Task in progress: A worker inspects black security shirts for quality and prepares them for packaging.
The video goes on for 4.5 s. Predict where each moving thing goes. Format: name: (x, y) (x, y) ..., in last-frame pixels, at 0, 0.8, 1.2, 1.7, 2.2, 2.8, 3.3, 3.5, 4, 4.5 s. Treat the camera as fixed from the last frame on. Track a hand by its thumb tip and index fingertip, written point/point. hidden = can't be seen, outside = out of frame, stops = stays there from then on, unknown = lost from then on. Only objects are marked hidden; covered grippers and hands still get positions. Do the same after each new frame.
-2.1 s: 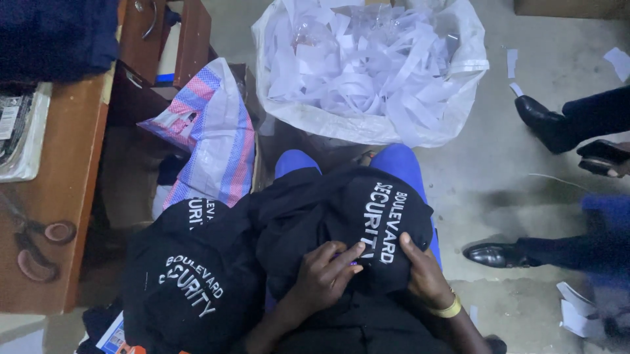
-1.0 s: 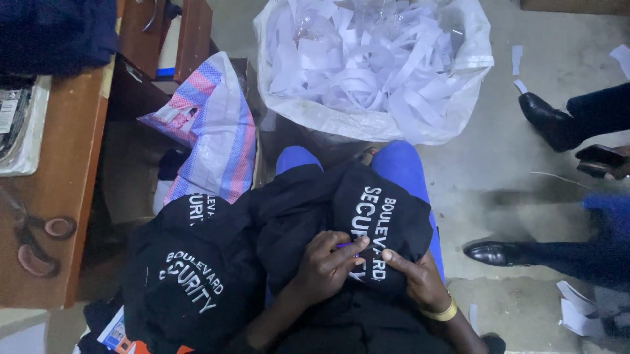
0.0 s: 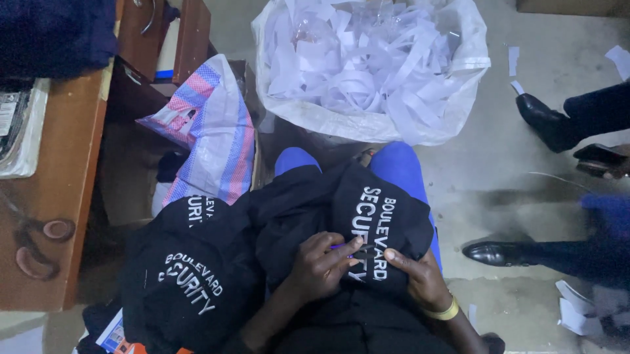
purple thread snips: (346, 251) (348, 248) (351, 249) (358, 265) (359, 266) (360, 264) (358, 261) (357, 261) (358, 259) (362, 255)
left hand: (357, 258)/(359, 239) (357, 254)/(360, 240) (360, 255)/(362, 238) (369, 268)/(372, 250) (366, 267)/(370, 249) (368, 266)/(372, 249) (367, 260)/(371, 247) (367, 265)/(371, 247) (368, 262)/(370, 241) (368, 255)/(372, 235)
right hand: (387, 249)/(389, 217) (385, 251)/(388, 214) (389, 246)/(392, 211) (396, 230)/(392, 211) (396, 230)/(391, 210) (394, 230)/(390, 209) (394, 233)/(398, 207) (394, 234)/(394, 209) (389, 249)/(405, 214) (387, 256)/(410, 217)

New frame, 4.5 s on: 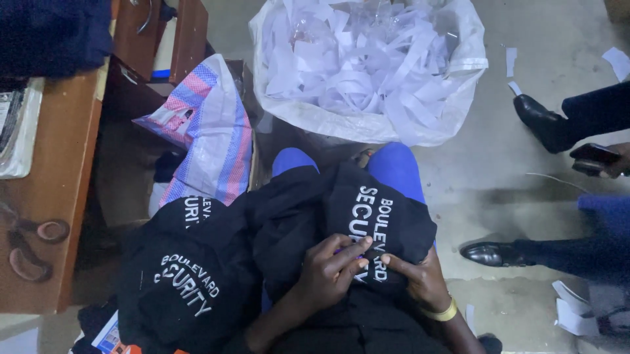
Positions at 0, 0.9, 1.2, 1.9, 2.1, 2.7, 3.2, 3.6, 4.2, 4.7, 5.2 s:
purple thread snips: (358, 258) hidden hidden (359, 257) (357, 263) (354, 263) (351, 263) (346, 262) stops
left hand: (364, 258)/(368, 238) (364, 254)/(367, 242) (365, 255)/(365, 243) (366, 258)/(369, 240) (364, 264)/(368, 247) stops
right hand: (383, 258)/(406, 219) (379, 262)/(400, 219) (379, 265)/(398, 223) (398, 257)/(396, 234) (399, 260)/(395, 248) (399, 259)/(397, 239) (394, 263)/(394, 239) (391, 272)/(394, 250) (388, 275)/(391, 252) (392, 260)/(388, 234) (385, 262)/(388, 230)

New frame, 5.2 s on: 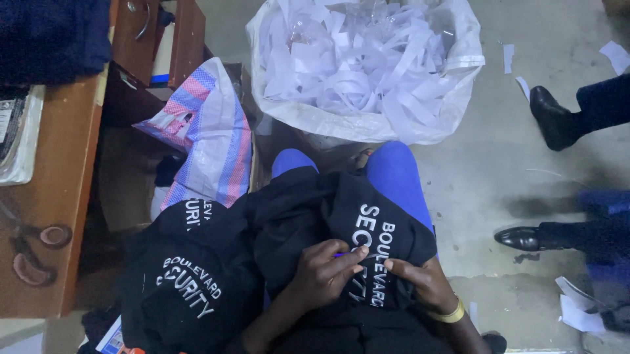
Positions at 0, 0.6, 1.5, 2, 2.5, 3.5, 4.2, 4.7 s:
left hand: (361, 264)/(364, 247) (358, 262)/(364, 245) (358, 257)/(363, 250) (359, 257)/(362, 240) (360, 258)/(363, 239) (358, 255)/(358, 237) (358, 250)/(361, 231) (356, 245)/(359, 233)
right hand: (385, 260)/(387, 227) (384, 260)/(391, 223) (380, 261)/(379, 225) (380, 260)/(383, 227) (379, 260)/(382, 230) (379, 262)/(387, 229) (381, 259)/(386, 225) (376, 261)/(375, 233)

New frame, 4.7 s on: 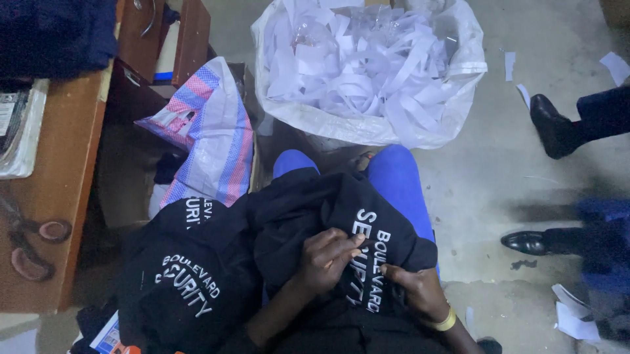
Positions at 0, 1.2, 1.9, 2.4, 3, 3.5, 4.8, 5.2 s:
black security shirt: (348, 222) (447, 242) (330, 223) (336, 239) (331, 220) (324, 218) (334, 224) (340, 218)
purple thread snips: hidden (220, 86) (29, 189) stops
white embroidery backing sheet: hidden hidden (369, 263) (350, 197) (384, 197) (380, 263) (372, 247) (457, 241)
left hand: (359, 249)/(361, 236) (226, 94)/(221, 86) (361, 254)/(385, 240) (333, 224)/(333, 196) (345, 217)/(347, 185) (387, 248)/(380, 230) (332, 199)/(326, 193) (370, 260)/(363, 258)
right hand: (378, 265)/(377, 237) (526, 268)/(520, 256) (387, 248)/(381, 218) (400, 194)/(390, 192) (397, 203)/(384, 207) (387, 226)/(374, 234) (382, 237)/(408, 243) (483, 212)/(494, 236)

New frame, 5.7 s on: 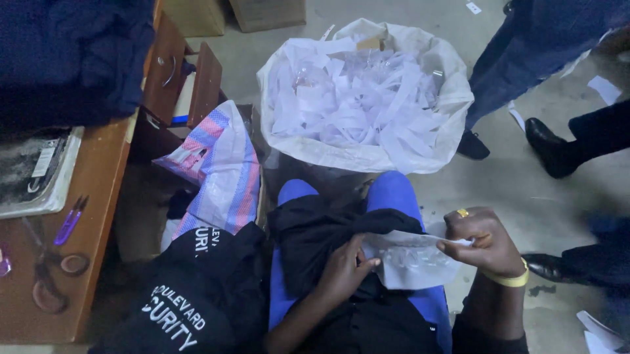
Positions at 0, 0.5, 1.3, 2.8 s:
black security shirt: (330, 246) (324, 246) (389, 275) (312, 234)
white embroidery backing sheet: (413, 260) (415, 210) (355, 244) (367, 251)
left hand: (376, 262)/(365, 242) (358, 230)/(349, 244) (323, 236)/(328, 239) (349, 241)/(347, 247)
right hand: (434, 240)/(468, 248) (446, 216)/(464, 213) (395, 260)/(383, 256) (363, 233)/(368, 223)

